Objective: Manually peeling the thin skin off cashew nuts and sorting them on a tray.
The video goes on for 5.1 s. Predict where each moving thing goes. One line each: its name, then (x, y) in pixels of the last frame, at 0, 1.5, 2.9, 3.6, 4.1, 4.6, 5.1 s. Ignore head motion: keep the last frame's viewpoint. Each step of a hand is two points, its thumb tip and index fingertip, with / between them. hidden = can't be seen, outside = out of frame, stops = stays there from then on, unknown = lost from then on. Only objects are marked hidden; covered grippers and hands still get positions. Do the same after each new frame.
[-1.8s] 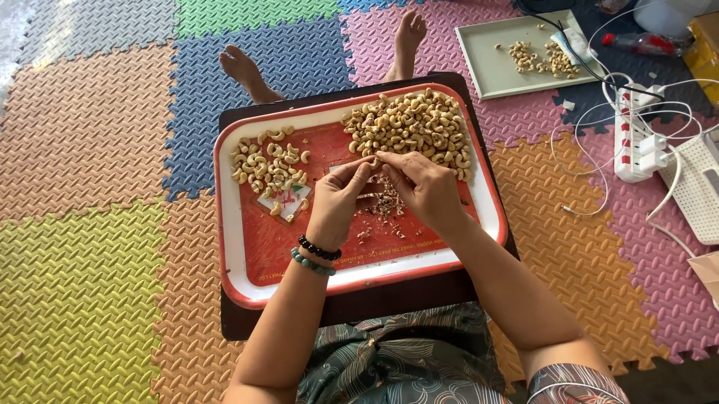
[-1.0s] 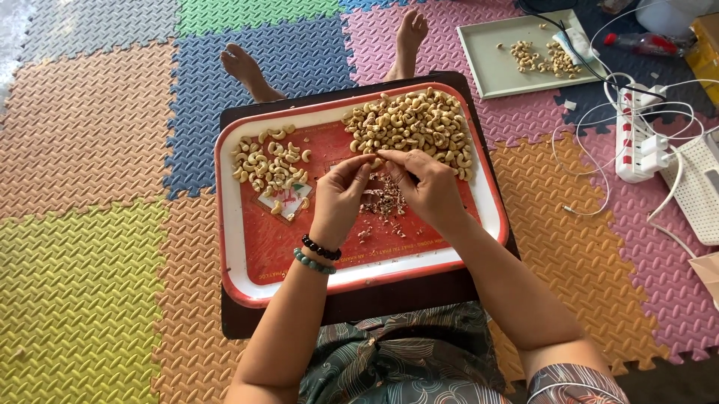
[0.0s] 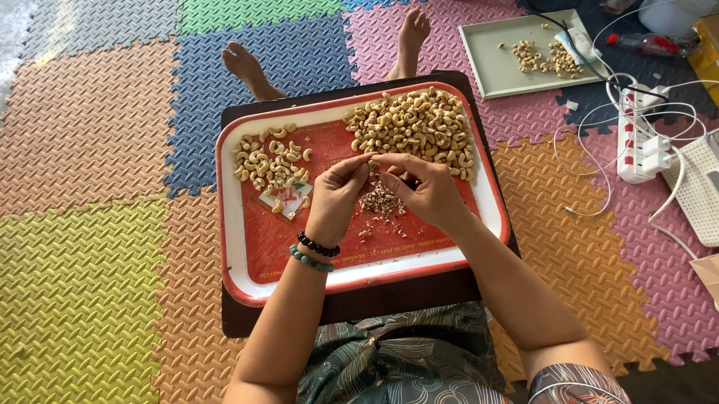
small black-handled peeling knife: (410, 183) (414, 187) (423, 171) (485, 174) (432, 169) (424, 165) (417, 170)
left hand: (364, 167)/(369, 155) (368, 168)/(371, 157) (374, 164)/(374, 150) (337, 157)/(338, 143) (390, 185)/(391, 171) (381, 174)/(386, 169) (381, 174)/(382, 166)
right hand: (382, 176)/(378, 159) (384, 170)/(377, 161) (393, 159)/(386, 138) (435, 163)/(441, 134) (409, 175)/(402, 142) (388, 180)/(401, 122) (386, 173)/(393, 134)

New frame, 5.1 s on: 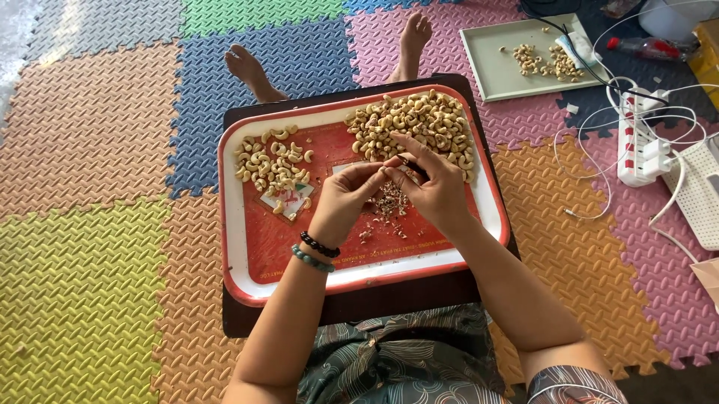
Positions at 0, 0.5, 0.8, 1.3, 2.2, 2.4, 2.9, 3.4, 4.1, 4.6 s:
small black-handled peeling knife: (417, 171) (427, 162) (430, 162) (416, 178) (411, 185) (413, 182) (413, 181) (411, 178) (411, 183) (415, 176)
left hand: (381, 174)/(382, 166) (382, 177)/(388, 165) (385, 181)/(391, 172) (368, 166)/(372, 154) (375, 169)/(373, 161) (378, 170)/(375, 162) (379, 171)/(374, 161) (374, 170)/(374, 155) (378, 172)/(375, 161) (375, 166)/(374, 154)
right hand: (386, 173)/(393, 134) (390, 171)/(402, 125) (391, 172)/(400, 130) (396, 163)/(387, 140) (382, 171)/(372, 158) (384, 167)/(375, 154) (383, 167)/(376, 156) (384, 169)/(377, 153) (382, 167)/(373, 153) (388, 163)/(380, 148)

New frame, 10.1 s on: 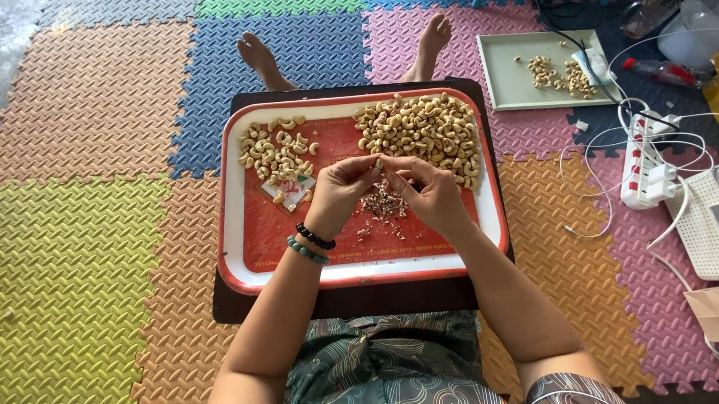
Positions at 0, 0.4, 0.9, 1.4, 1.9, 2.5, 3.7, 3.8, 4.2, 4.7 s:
small black-handled peeling knife: (415, 184) (414, 185) (412, 181) (414, 183) (414, 184) (415, 183) (415, 182) (416, 182) (413, 189) (446, 165)
cashew nut: (380, 163) (380, 165) (380, 163) (377, 162) (379, 163) (379, 164) (378, 160) (379, 160) (377, 160) (344, 155)
left hand: (375, 171)/(376, 156) (376, 172)/(377, 159) (376, 169)/(377, 156) (378, 169)/(374, 155) (380, 170)/(373, 160) (379, 171)/(374, 161) (376, 167)/(374, 155) (375, 168)/(374, 155) (375, 167)/(374, 158) (349, 155)/(348, 148)
right hand: (384, 173)/(380, 158) (383, 169)/(378, 162) (384, 171)/(380, 157) (387, 169)/(380, 156) (388, 174)/(384, 161) (387, 173)/(383, 159) (389, 170)/(382, 156) (387, 170)/(383, 156) (390, 170)/(380, 159) (426, 147)/(423, 136)

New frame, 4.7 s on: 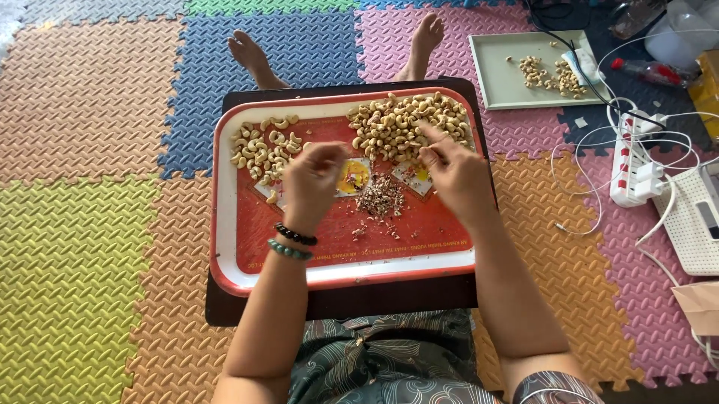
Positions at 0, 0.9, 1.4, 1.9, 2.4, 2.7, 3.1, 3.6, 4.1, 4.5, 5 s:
small black-handled peeling knife: (443, 164) (415, 168) (420, 170) (412, 182) (411, 184) (413, 192) (415, 175) (412, 186) (421, 178) (423, 177) (419, 185)
cashew nut: hidden (388, 165) (385, 164) (378, 158) (376, 159) (374, 158) (379, 162) (385, 173) (386, 175) (385, 179) (371, 166)
left hand: (345, 154)/(344, 147) (379, 176)/(383, 153) (380, 175)/(381, 161) (371, 167)/(370, 152) (375, 169)/(372, 158) (375, 166)/(372, 160) (373, 165)/(373, 157) (382, 177)/(383, 172) (374, 172)/(383, 174) (378, 176)/(385, 181) (362, 168)/(368, 158)
right hand: (423, 146)/(419, 134) (387, 168)/(400, 129) (389, 170)/(404, 131) (385, 172)/(384, 151) (383, 170)/(378, 154) (387, 170)/(379, 159) (391, 169)/(400, 134) (395, 177)/(386, 150) (390, 180)/(409, 132) (394, 178)/(405, 134) (404, 166)/(395, 149)

